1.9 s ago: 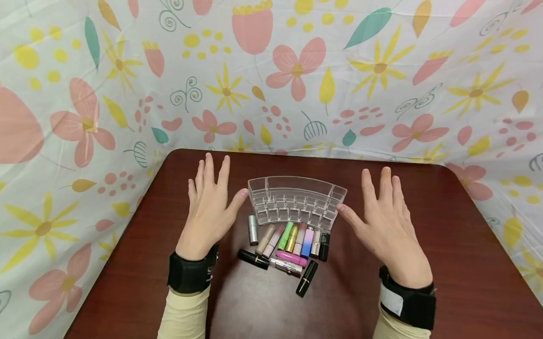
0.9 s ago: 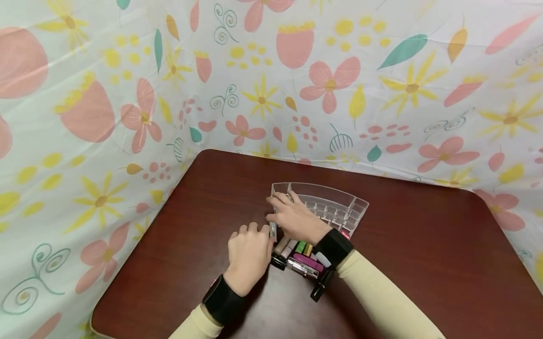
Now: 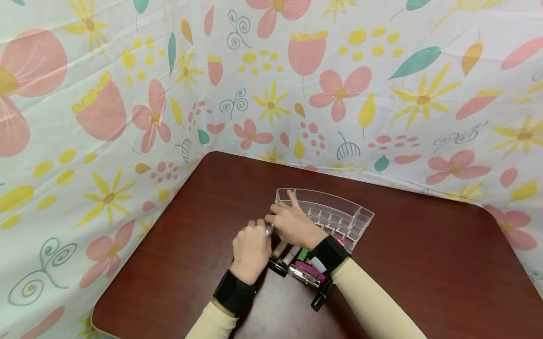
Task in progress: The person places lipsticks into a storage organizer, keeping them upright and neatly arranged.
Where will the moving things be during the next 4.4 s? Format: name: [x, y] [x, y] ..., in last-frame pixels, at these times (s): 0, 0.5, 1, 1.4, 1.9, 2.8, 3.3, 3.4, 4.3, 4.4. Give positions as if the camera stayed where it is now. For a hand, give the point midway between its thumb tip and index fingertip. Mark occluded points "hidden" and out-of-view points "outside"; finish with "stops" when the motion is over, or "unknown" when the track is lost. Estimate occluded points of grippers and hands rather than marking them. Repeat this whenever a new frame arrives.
silver lipstick tube: [269, 230] [318, 200] [339, 205] [337, 199] [337, 198] [337, 198] [333, 197] [332, 198] [316, 200] [314, 203]
left hand: [273, 234] [317, 203] [333, 204] [330, 195] [333, 196] [331, 194] [328, 192] [328, 193] [318, 189] [318, 192]
right hand: [281, 225] [334, 204] [362, 212] [356, 205] [356, 204] [355, 204] [349, 202] [349, 202] [328, 200] [325, 199]

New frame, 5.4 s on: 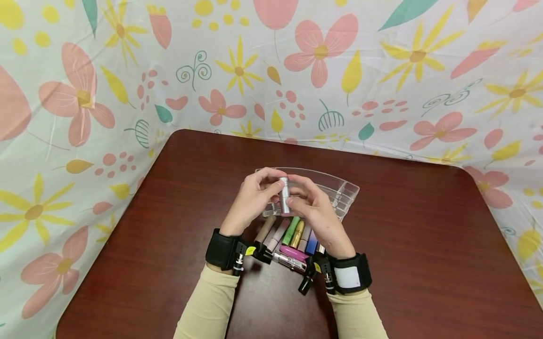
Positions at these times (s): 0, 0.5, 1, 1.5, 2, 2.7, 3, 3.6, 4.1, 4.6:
silver lipstick tube: [284, 195] [283, 179] [265, 181] [266, 179] [267, 186] stops
left hand: [293, 179] [282, 183] [269, 177] [270, 174] [271, 179] [272, 172] [273, 172] [268, 187] [260, 213] [272, 227]
right hand: [295, 188] [296, 171] [273, 171] [273, 177] [272, 186] [289, 183] [326, 188] [354, 193] [309, 204] [281, 219]

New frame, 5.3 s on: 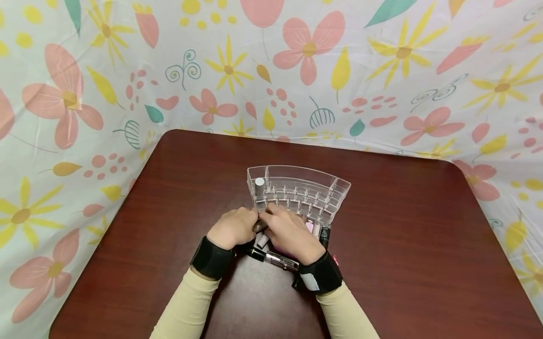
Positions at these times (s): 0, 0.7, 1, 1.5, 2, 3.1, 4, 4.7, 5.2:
beige lipstick tube: [260, 225] [282, 200] [297, 190] [302, 187] [303, 185] [308, 176] stops
left hand: [261, 229] [283, 201] [301, 190] [291, 183] [302, 184] [301, 175] stops
right hand: [272, 227] [290, 201] [309, 191] [317, 189] [320, 184] [329, 177] stops

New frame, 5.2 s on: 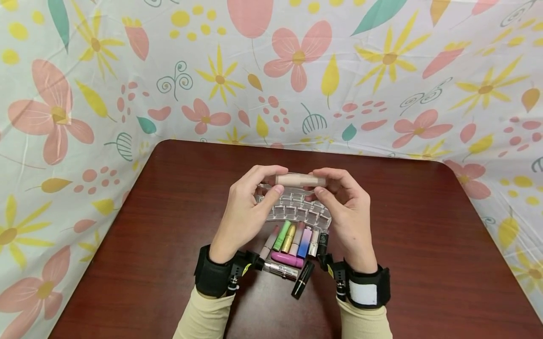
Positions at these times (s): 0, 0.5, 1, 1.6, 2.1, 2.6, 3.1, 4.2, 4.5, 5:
beige lipstick tube: [300, 180] [303, 178] [302, 179] [282, 182] [270, 185] [265, 191] [268, 189] [265, 194] stops
black lipstick with clear tip and white logo: hidden hidden hidden hidden hidden hidden hidden hidden [334, 245] [347, 252]
left hand: [293, 180] [296, 182] [302, 187] [284, 184] [274, 178] [262, 179] [261, 174] stops
right hand: [324, 181] [332, 172] [325, 171] [295, 175] [282, 182] [273, 185] [275, 184] [273, 191] [276, 190] [351, 175]

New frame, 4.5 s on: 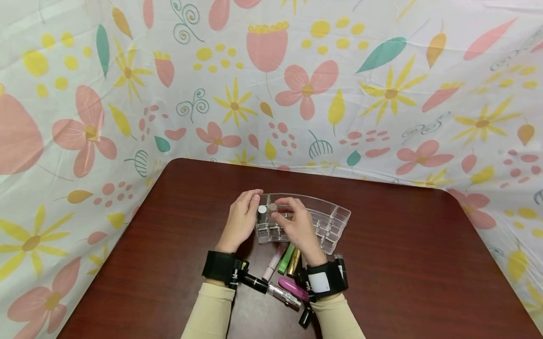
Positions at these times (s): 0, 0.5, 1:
black lipstick with clear tip and white logo: [340, 265] [354, 271] [354, 271]
left hand: [269, 192] [269, 190] [292, 191]
right hand: [283, 208] [356, 196] [374, 212]

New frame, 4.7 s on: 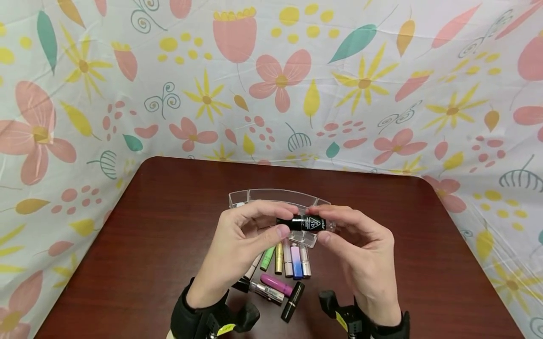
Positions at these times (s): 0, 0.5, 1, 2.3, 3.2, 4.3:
black lipstick with clear tip and white logo: [305, 223] [302, 219] [302, 219] [294, 209] [290, 207] [262, 210]
left hand: [297, 226] [296, 216] [296, 216] [303, 210] [281, 235] [276, 244]
right hand: [329, 223] [323, 220] [322, 219] [306, 201] [299, 197] [268, 203]

